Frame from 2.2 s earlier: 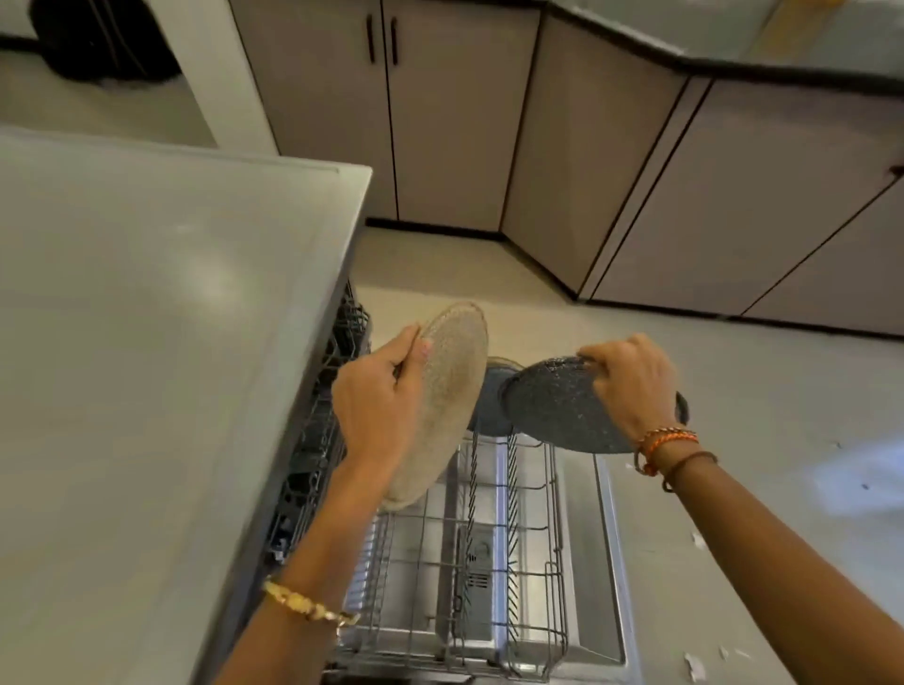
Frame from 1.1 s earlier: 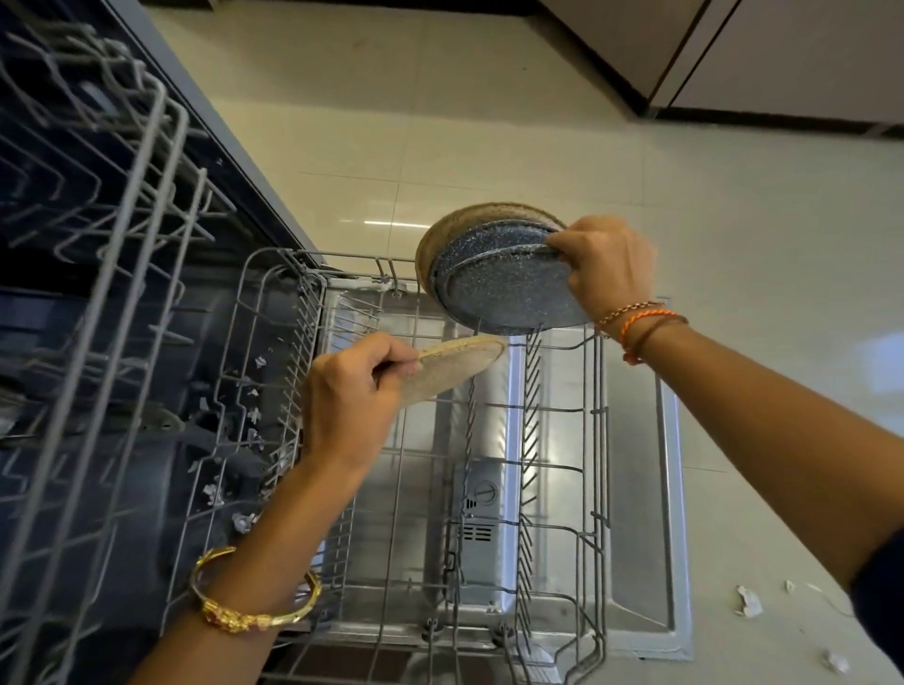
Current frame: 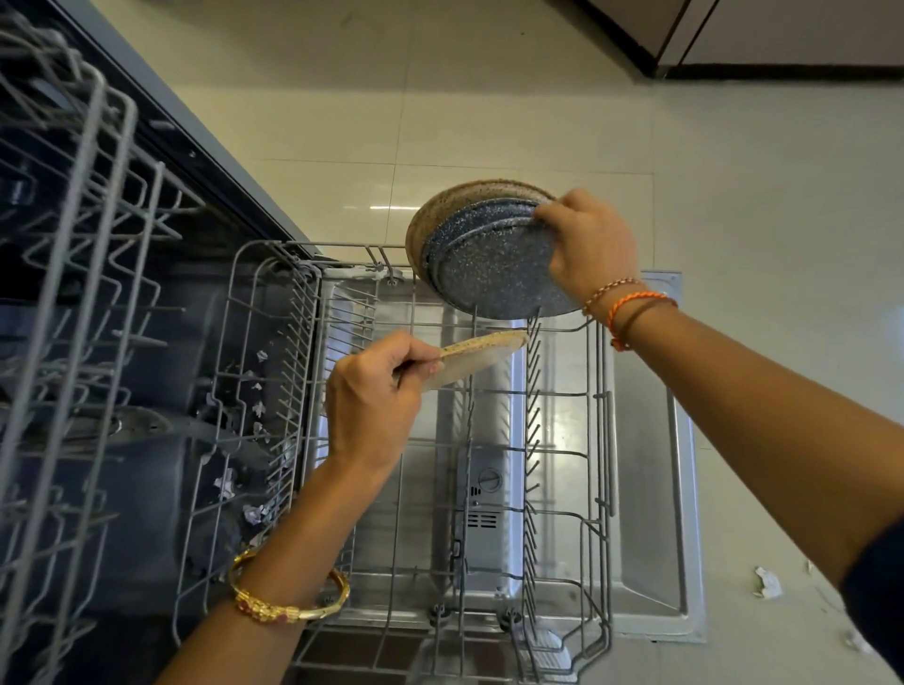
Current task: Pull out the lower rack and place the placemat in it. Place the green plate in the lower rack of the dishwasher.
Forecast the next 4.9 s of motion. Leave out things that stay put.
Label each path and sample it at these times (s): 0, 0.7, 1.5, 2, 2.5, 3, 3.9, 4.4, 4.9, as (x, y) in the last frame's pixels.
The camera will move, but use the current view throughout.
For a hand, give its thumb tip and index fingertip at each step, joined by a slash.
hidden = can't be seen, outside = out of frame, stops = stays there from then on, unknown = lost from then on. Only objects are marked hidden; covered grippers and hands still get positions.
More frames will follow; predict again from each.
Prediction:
grey speckled plate: (506, 268) (517, 231) (517, 231) (517, 231) (517, 231) hidden hidden hidden hidden
tan speckled plate: (459, 360) (532, 256) (518, 285) (517, 288) (500, 305) (500, 305) hidden hidden hidden
left hand: (430, 359)/(435, 351) (460, 215)/(476, 198) (453, 258)/(470, 248) (475, 303)/(444, 232) (402, 296)/(409, 271) unknown
right hand: (559, 229)/(540, 199) (604, 245)/(601, 237) (581, 272)/(570, 244) (589, 305)/(568, 248) (604, 242)/(630, 184) unknown

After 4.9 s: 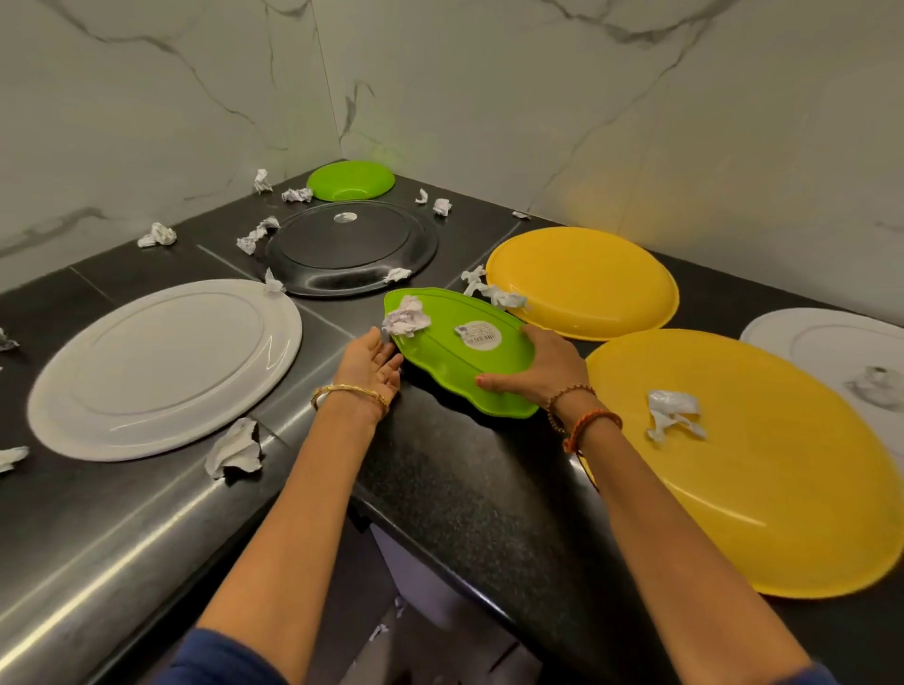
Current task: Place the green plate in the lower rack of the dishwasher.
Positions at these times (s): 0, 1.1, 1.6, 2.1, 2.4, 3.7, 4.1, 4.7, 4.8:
green leaf-shaped plate: (466, 347) (208, 239) (175, 213) (219, 210) (220, 208) hidden hidden hidden hidden
left hand: (378, 333)/(390, 338) (151, 272)/(162, 258) (177, 252)/(184, 286) (216, 231)/(209, 231) (192, 235)/(189, 220) unknown
right hand: (474, 375)/(513, 320) (384, 325)/(397, 306) (374, 203)/(370, 221) (388, 150)/(382, 186) (362, 150)/(359, 175) unknown

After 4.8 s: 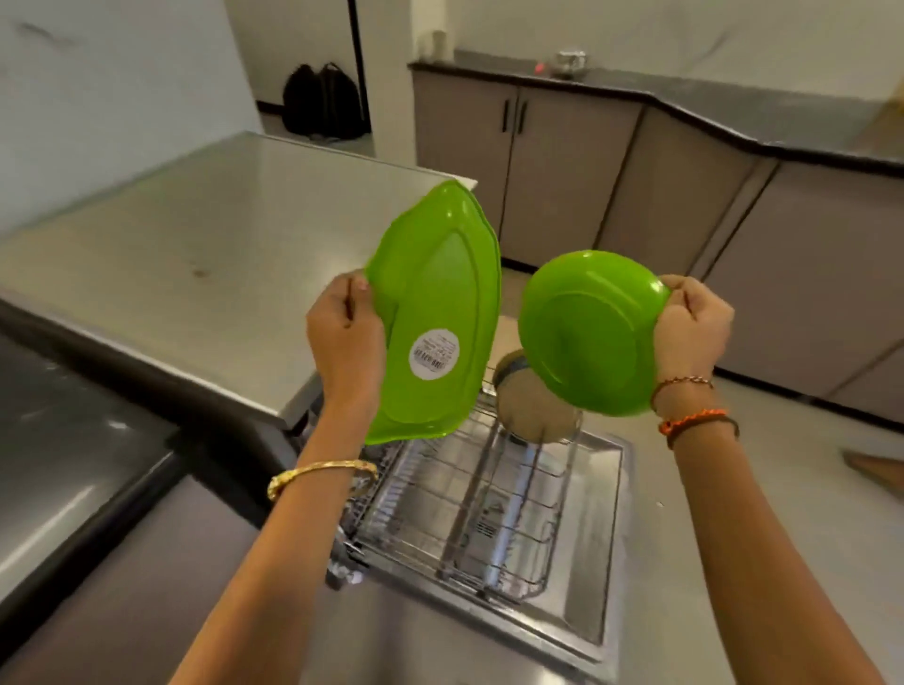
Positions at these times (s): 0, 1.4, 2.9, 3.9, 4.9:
green leaf-shaped plate: (431, 314) (478, 417) (482, 419) (488, 419) (519, 431)
small round green plate: (593, 332) (527, 418) stops
left hand: (356, 277)/(380, 292) (469, 413)/(465, 413) (467, 417)/(469, 412) (476, 418)/(474, 416) (526, 421)/(533, 420)
right hand: (677, 298)/(652, 282) (538, 403)/(532, 403) (546, 398)/(533, 393) (535, 400)/(523, 393) (545, 440)/(550, 437)

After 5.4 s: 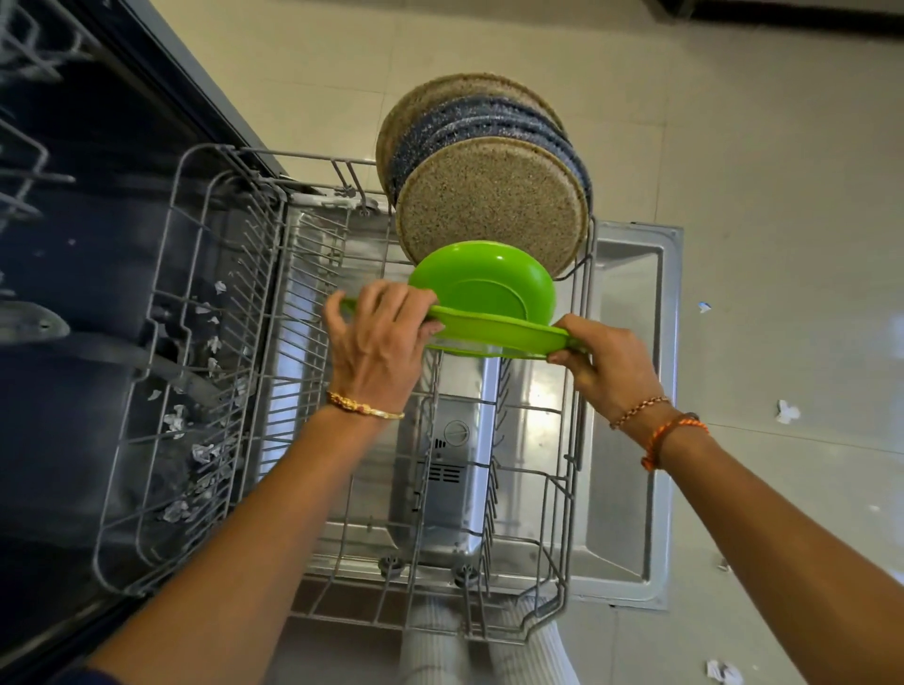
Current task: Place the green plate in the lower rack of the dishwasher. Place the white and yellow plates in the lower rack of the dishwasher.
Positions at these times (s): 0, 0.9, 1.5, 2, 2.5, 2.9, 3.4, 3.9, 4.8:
green leaf-shaped plate: (473, 331) (468, 340) (464, 342) (461, 346) (461, 346) (461, 346) hidden hidden hidden
left hand: (439, 314)/(431, 300) (417, 325)/(419, 309) (416, 371)/(441, 295) (431, 327)/(426, 317) unknown
right hand: (549, 347)/(555, 341) (532, 345)/(527, 304) (528, 380)/(531, 334) (525, 369)/(517, 345) unknown

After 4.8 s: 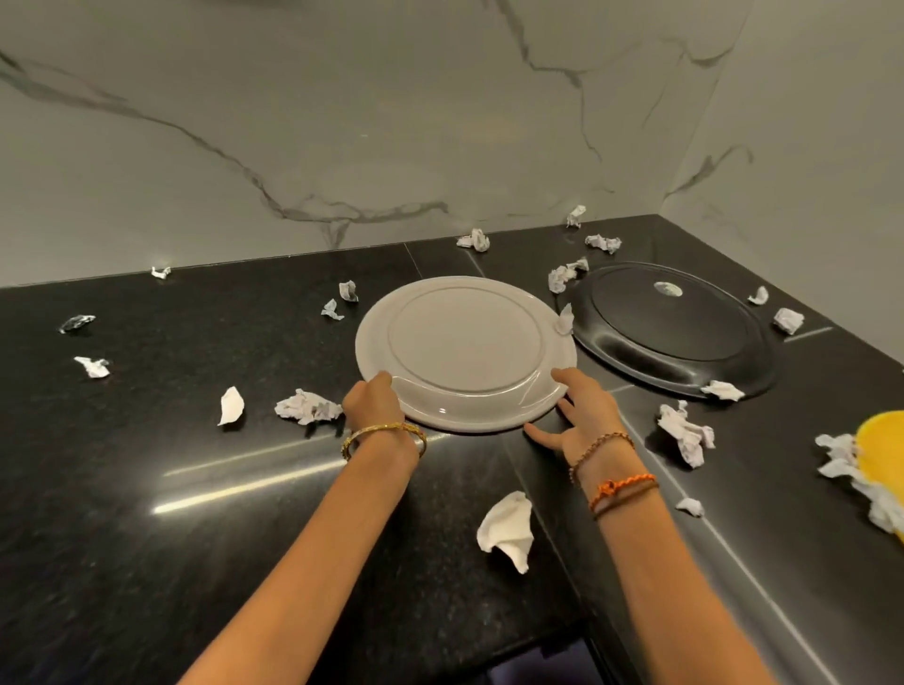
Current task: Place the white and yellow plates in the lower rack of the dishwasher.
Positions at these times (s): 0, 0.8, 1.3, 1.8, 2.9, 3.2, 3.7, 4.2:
large white plate: (466, 352) (446, 292) (444, 286) (445, 288) (444, 279) (425, 241) (461, 225) (582, 276)
left hand: (391, 382)/(392, 385) (401, 332)/(397, 319) (395, 328)/(385, 314) (380, 314)/(377, 311) (392, 297)/(394, 299) (365, 266)/(368, 255) (342, 227)/(367, 237) (473, 236)/(464, 241)
right hand: (548, 375)/(558, 374) (508, 313)/(511, 308) (492, 319)/(511, 305) (466, 346)/(509, 307) (492, 336)/(513, 293) (508, 321)/(528, 310) (524, 292)/(523, 295) (686, 299)/(711, 287)

